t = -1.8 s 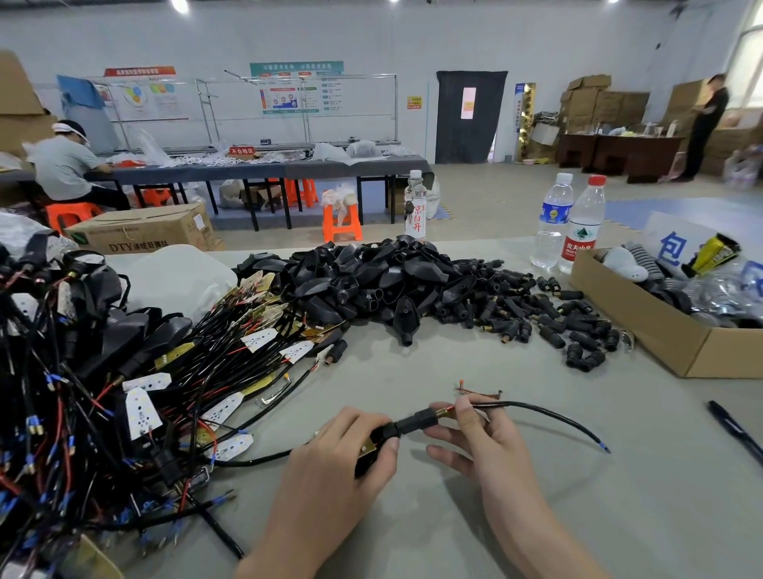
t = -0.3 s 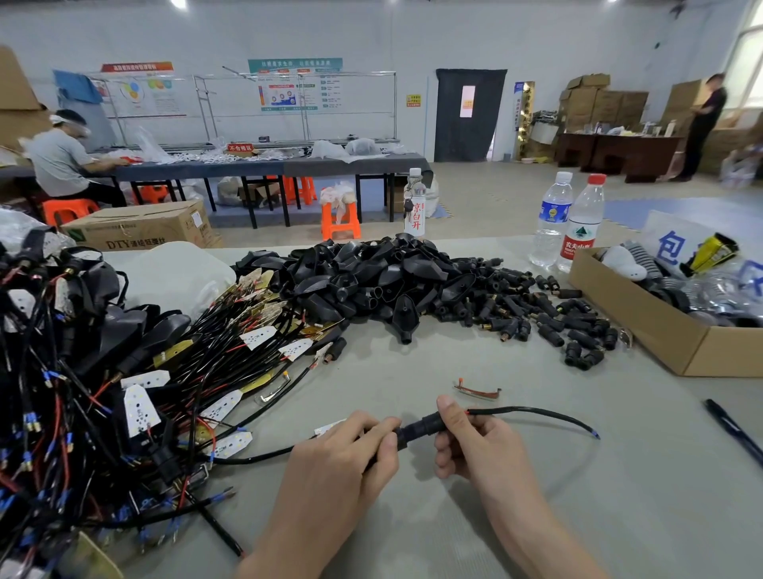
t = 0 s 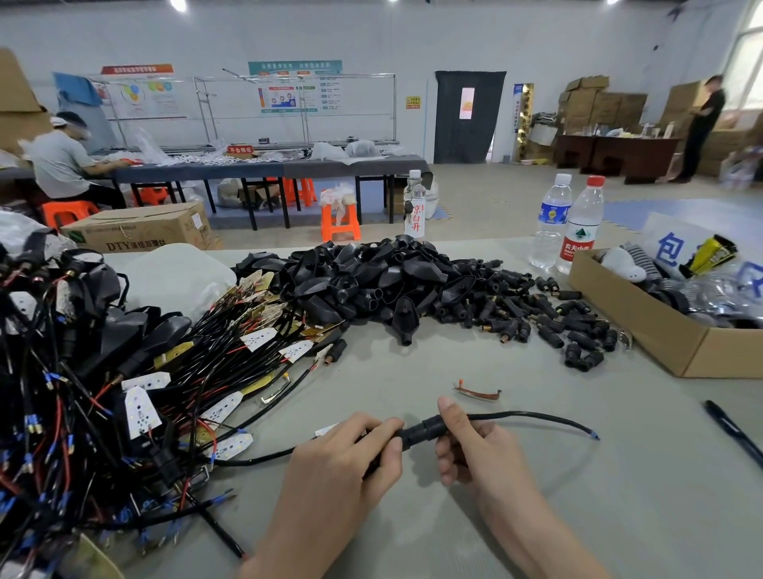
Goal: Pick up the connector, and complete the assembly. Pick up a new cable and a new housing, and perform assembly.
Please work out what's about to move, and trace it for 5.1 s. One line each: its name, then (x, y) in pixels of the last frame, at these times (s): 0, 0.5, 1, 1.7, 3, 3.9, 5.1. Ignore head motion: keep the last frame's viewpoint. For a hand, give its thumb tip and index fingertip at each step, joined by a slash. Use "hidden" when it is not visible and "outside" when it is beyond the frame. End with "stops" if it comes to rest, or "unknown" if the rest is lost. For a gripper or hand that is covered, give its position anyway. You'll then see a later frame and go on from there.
black turn signal assembly with cable: (398, 441) (391, 439) (389, 414) (54, 278) (33, 264) stops
black cable with LED board: hidden hidden hidden hidden hidden (235, 363) (243, 314)
left hand: (396, 438)/(403, 430) (410, 451)/(403, 427) (376, 416)/(367, 387) outside (184, 327)/(201, 337) (218, 362)/(225, 345) (260, 275)/(252, 273)
right hand: (438, 401)/(433, 444) (438, 404)/(427, 418) (467, 393)/(450, 398) (96, 400)/(71, 414) (367, 388)/(350, 377) (383, 390)/(365, 378) (352, 397)/(333, 385)

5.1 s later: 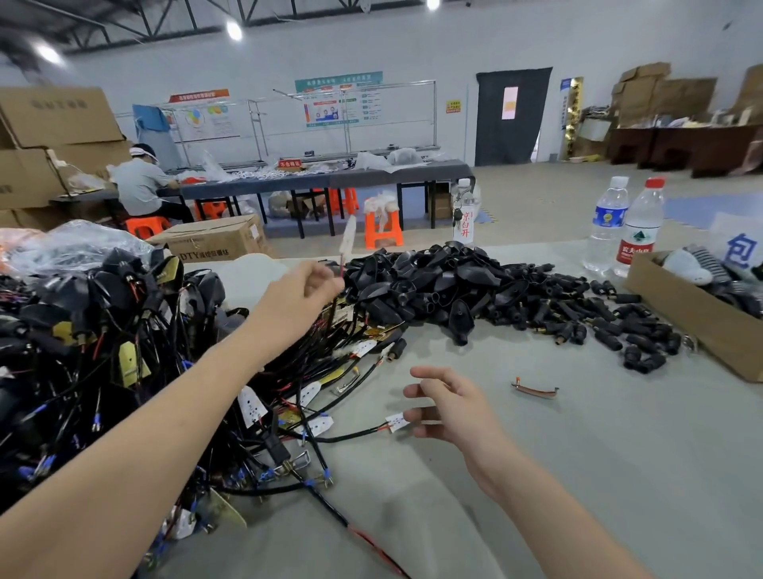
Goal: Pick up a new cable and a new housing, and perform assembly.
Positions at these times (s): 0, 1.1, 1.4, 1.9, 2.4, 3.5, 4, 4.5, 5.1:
black cable with LED board: (330, 313) (330, 391) (333, 363) (420, 287) (349, 357) (335, 362) (361, 390) (362, 402) (354, 391)
black plastic lamp housing: (460, 320) (460, 320) (460, 320) (460, 320) (460, 320) (450, 322) (454, 390) (448, 388) (447, 397)
left hand: (344, 280)/(336, 279) (270, 388)/(286, 382) (295, 365)/(299, 372) (374, 351)/(387, 351) (389, 367)/(389, 364) (381, 362)/(384, 360) (455, 400)/(455, 394) (454, 404)/(460, 404) (394, 381)/(407, 395)
right hand: (424, 386)/(407, 375) (454, 400)/(436, 388) (450, 401)/(432, 388) (429, 400)/(411, 391) (487, 355)/(472, 348) (461, 339)/(469, 345) (470, 415)/(478, 412) (467, 419)/(474, 406) (486, 414)/(476, 392)

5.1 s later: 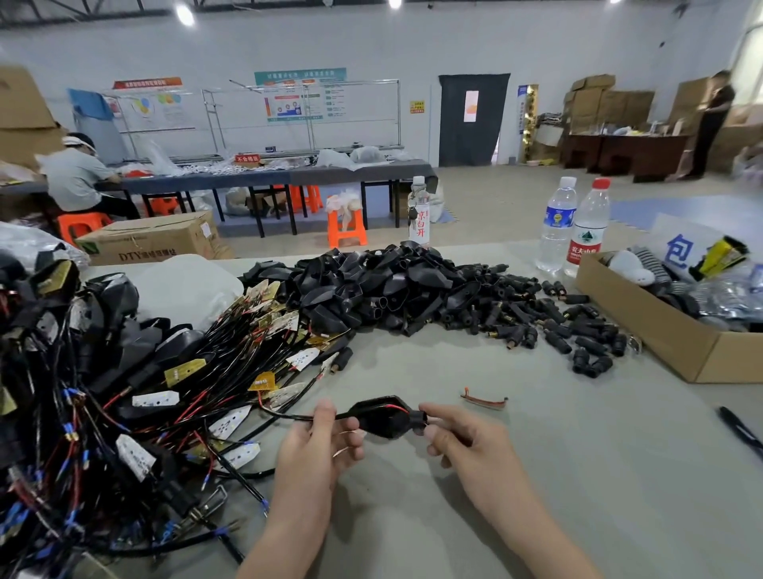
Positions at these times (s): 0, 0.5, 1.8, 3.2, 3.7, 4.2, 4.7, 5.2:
black cable with LED board: (280, 415) (315, 412) (432, 411) (504, 400) (523, 399) (519, 399) (522, 404) (506, 404)
black plastic lamp housing: (386, 417) (410, 408) (394, 432) (410, 418) (399, 440) (392, 429) (383, 425) (375, 420)
left hand: (328, 401)/(343, 416) (363, 405)/(371, 407) (361, 405)/(367, 403) (357, 412)/(362, 401) (382, 435)/(384, 432) (374, 423)/(384, 416) (368, 416)/(375, 410) (357, 409)/(366, 405)
right hand: (430, 433)/(418, 410) (441, 401)/(423, 393) (439, 405)/(423, 412) (453, 396)/(441, 409) (438, 410)/(428, 414) (436, 409)/(426, 411) (444, 401)/(422, 401) (457, 392)/(429, 394)

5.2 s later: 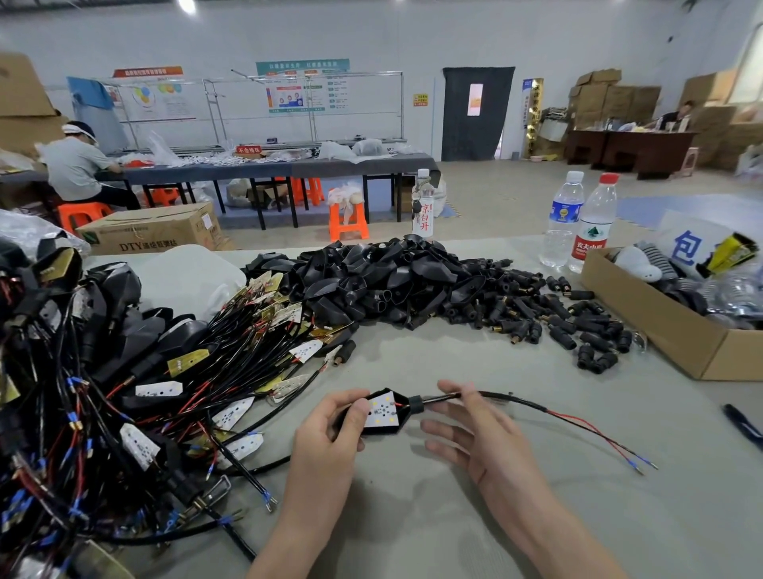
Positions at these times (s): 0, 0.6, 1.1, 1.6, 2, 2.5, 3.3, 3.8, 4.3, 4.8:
black cable with LED board: (513, 399) (368, 416) (331, 454) (303, 456) (292, 462) (300, 465) (330, 451) (328, 453) (329, 460) (331, 474)
black plastic lamp housing: (379, 413) (236, 439) stops
black cylindrical connector: (343, 352) (343, 352) (343, 352) (343, 352) (342, 349) (382, 356) (467, 394) (463, 399) (454, 402) (424, 412)
left hand: (362, 402)/(371, 398) (332, 399)/(327, 376) (393, 419)/(397, 420) (336, 388)/(345, 403) (327, 384)/(349, 398) (354, 391)/(357, 393) (404, 433)/(397, 427) (394, 436)/(393, 431) (398, 431)/(394, 423) (402, 437)/(396, 438)
right hand: (463, 386)/(434, 388) (452, 397)/(431, 395) (407, 428)/(391, 409) (387, 358)/(373, 347) (328, 351)/(356, 351) (398, 357)/(382, 353) (483, 373)/(454, 390) (481, 373)/(452, 393) (470, 378)/(445, 399) (446, 389)/(412, 401)

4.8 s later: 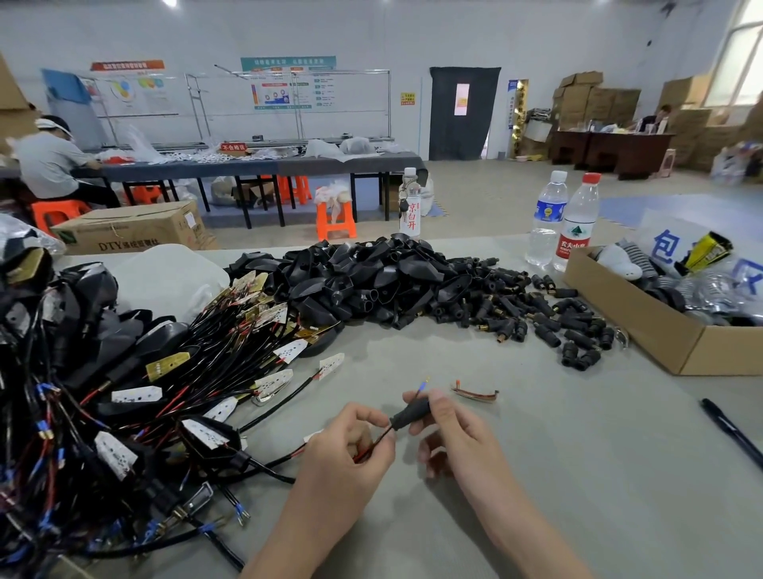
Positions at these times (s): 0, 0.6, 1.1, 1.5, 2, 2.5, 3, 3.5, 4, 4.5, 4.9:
black cable with LED board: (316, 478) (319, 478) (310, 466) (318, 459) (330, 454) (327, 455) (341, 450) stops
black cylindrical connector: (410, 413) (411, 416) (411, 421) (420, 415) (425, 407) (429, 403) (438, 400) (436, 402) (432, 405) (432, 409) (420, 413)
left hand: (389, 438)/(382, 439) (401, 442)/(390, 432) (362, 408)/(365, 404) (345, 389)/(374, 426) (335, 390)/(377, 388) (372, 423)/(366, 426) (389, 436)/(380, 444) (394, 437)/(376, 450) (391, 430)/(378, 442) (390, 421)/(391, 428) (390, 423)/(393, 432)
right hand: (432, 389)/(398, 401) (427, 392)/(398, 410) (432, 397)/(405, 398) (439, 394)/(412, 394) (442, 392)/(417, 387) (449, 385)/(425, 371) (461, 387)/(441, 367) (460, 386)/(440, 369) (456, 387)/(436, 375) (453, 390)/(438, 382) (445, 397)/(421, 386)

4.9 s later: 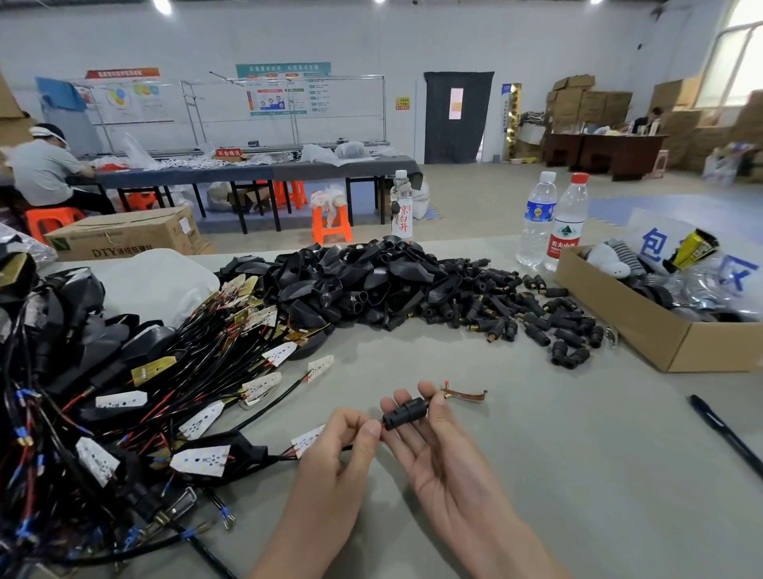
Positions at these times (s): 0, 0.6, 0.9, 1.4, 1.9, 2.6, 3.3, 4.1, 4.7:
black cable with LED board: (328, 454) (323, 464) (322, 472) (342, 454) (345, 446) (345, 447) (343, 450) (354, 441) (408, 412)
black plastic lamp housing: (215, 460) (215, 460) (215, 460) (215, 460) (215, 460) (215, 460) (215, 460) (215, 460) (251, 454)
black cylindrical connector: (405, 413) (415, 409) (399, 415) (397, 417) (400, 417) (402, 422) (401, 427) (391, 426) (372, 424)
left hand: (374, 424)/(378, 433) (376, 427)/(378, 432) (373, 437)/(376, 429) (382, 438)/(374, 425) (374, 441)/(378, 436) (375, 441)/(375, 441) (379, 445)/(377, 442) (375, 449)/(375, 426) (353, 421)/(354, 421)
right hand: (431, 396)/(407, 386) (438, 391)/(416, 385) (424, 397)/(401, 392) (418, 397)/(396, 388) (417, 401)/(406, 392) (420, 404)/(412, 399) (418, 406)/(404, 408) (415, 404)/(405, 408) (448, 388)/(437, 398)

